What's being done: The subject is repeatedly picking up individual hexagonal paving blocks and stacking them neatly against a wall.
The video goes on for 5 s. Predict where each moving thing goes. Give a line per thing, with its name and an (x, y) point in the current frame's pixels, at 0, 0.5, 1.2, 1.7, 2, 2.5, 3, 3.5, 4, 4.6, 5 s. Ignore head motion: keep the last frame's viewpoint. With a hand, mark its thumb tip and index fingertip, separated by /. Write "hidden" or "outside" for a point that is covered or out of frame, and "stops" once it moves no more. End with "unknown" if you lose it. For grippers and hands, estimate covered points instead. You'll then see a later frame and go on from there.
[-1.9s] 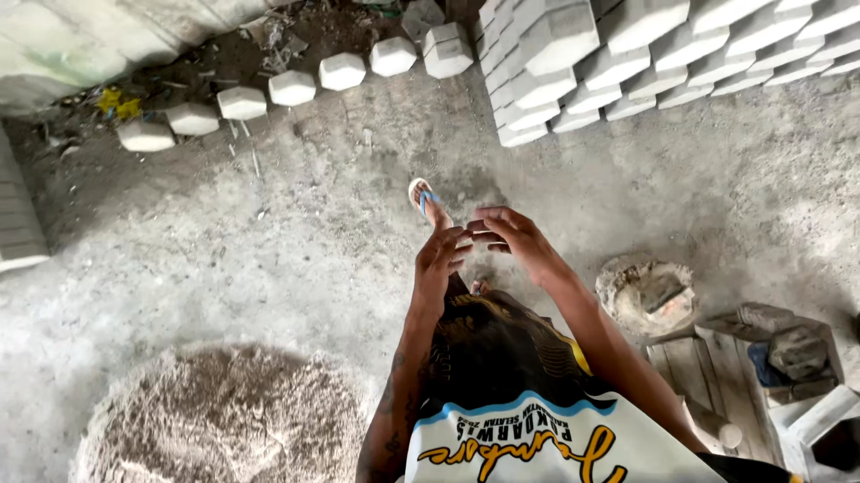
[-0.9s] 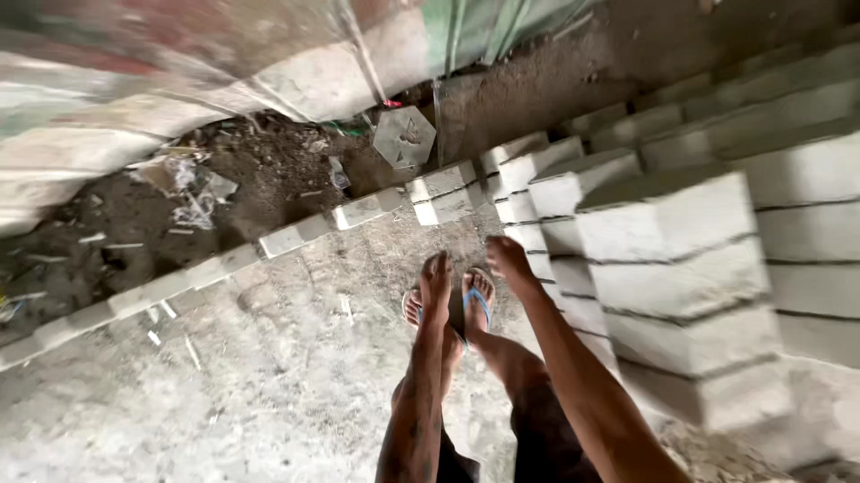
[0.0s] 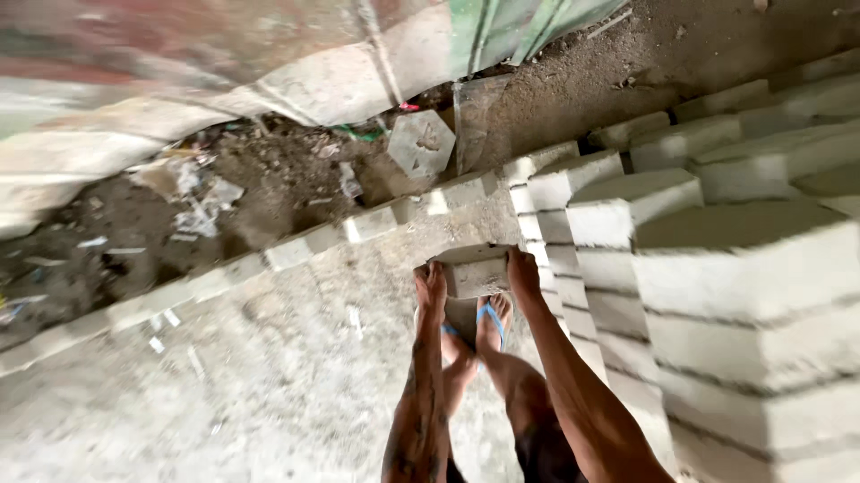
gray hexagonal paving block: (474, 271) outside outside outside outside outside outside outside outside outside outside
left hand: (438, 263)/(437, 278) outside outside outside outside outside outside outside outside outside outside
right hand: (509, 250)/(511, 260) outside/(642, 433) outside outside outside outside outside outside outside outside outside

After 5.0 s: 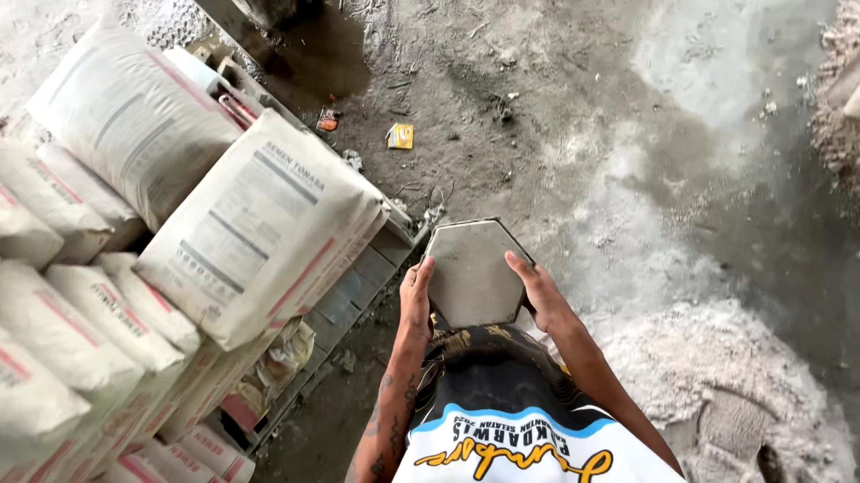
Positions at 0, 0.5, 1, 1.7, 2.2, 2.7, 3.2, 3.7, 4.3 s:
gray hexagonal paving block: (477, 272) outside outside outside outside outside outside outside outside
left hand: (431, 262)/(433, 269) (387, 9)/(393, 34) outside outside outside outside outside outside outside
right hand: (509, 259)/(522, 266) (461, 5)/(479, 42) outside outside outside outside outside outside outside

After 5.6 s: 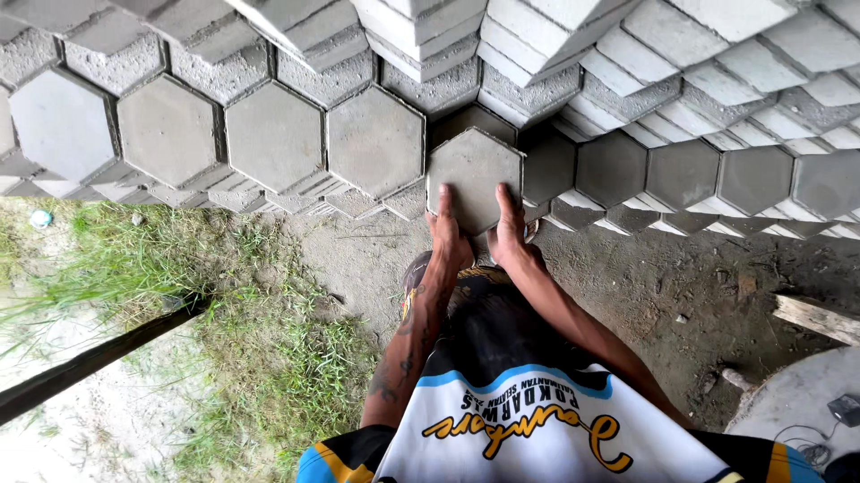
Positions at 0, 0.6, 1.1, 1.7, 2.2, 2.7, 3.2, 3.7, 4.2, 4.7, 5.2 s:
gray hexagonal paving block: (474, 180) (477, 146) (480, 142) (465, 151) (464, 153) (464, 153) hidden hidden hidden hidden hidden
left hand: (446, 186)/(438, 204) (445, 158)/(431, 190) (448, 153)/(434, 181) (441, 159)/(446, 170) (435, 211)/(449, 217) (570, 345)/(568, 335) outside outside outside outside outside
right hand: (501, 187)/(507, 196) (502, 154)/(500, 165) (516, 148)/(503, 167) (520, 168)/(493, 157) (524, 226)/(486, 229) (585, 367)/(558, 345) outside outside outside outside outside

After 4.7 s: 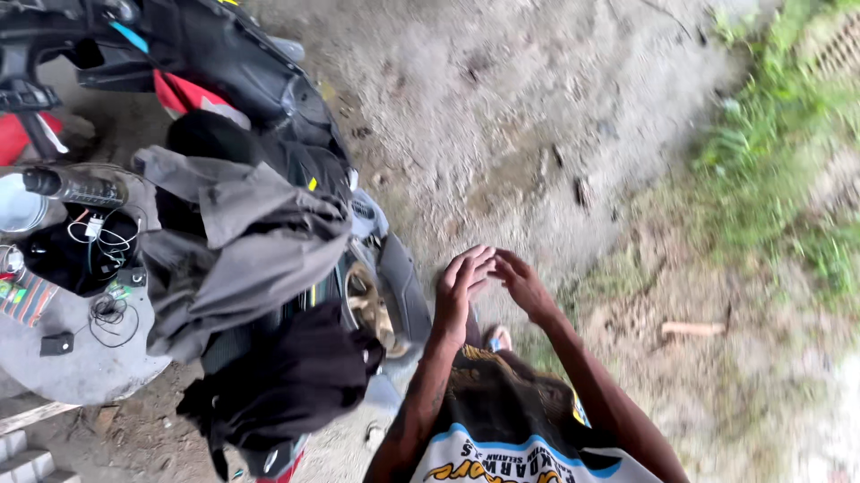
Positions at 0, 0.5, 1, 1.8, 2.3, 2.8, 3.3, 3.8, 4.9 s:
left hand: (471, 258)/(486, 249) (386, 48)/(396, 54) outside outside outside outside outside outside outside
right hand: (500, 257)/(492, 249) (427, 52)/(422, 63) outside outside outside outside outside outside outside

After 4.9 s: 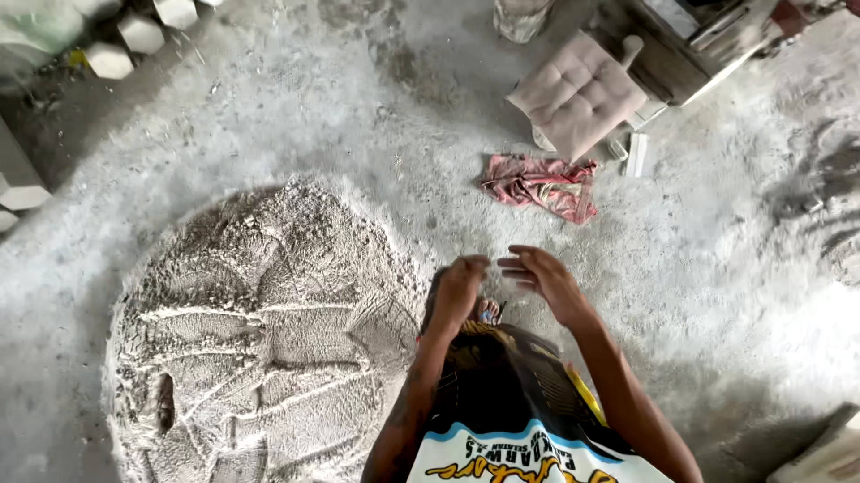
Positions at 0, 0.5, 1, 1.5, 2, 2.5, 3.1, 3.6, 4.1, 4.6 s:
gray hexagonal paving block: hidden hidden hidden outside outside outside outside outside outside (433, 115)
left hand: (478, 278)/(483, 283) (414, 48)/(423, 60) outside outside outside outside outside outside outside (466, 117)/(467, 116)
right hand: (527, 263)/(515, 260) (441, 38)/(437, 51) outside outside outside outside outside outside outside/(335, 6) (409, 136)/(392, 161)

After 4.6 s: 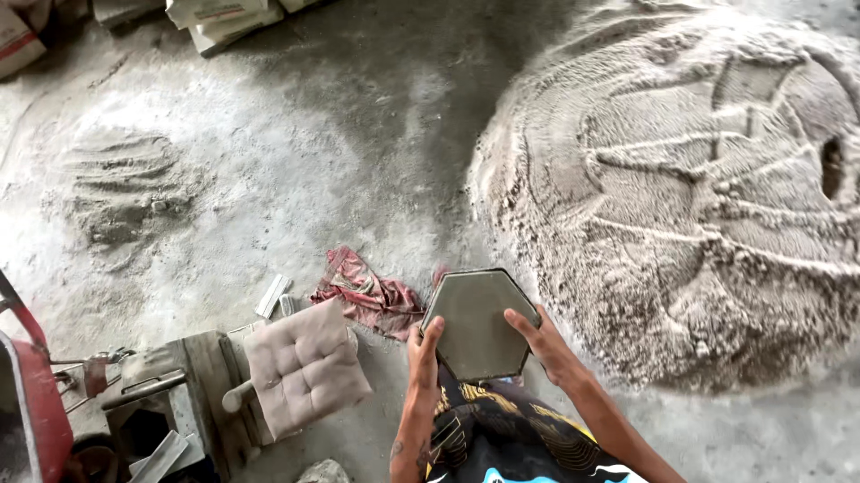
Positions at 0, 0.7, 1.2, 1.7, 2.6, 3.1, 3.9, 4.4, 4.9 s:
gray hexagonal paving block: (480, 323) outside outside outside outside outside outside outside outside
left hand: (440, 323)/(437, 334) outside/(441, 18) outside outside outside outside outside outside outside
right hand: (511, 316)/(533, 316) outside/(545, 44) outside outside outside outside outside outside outside

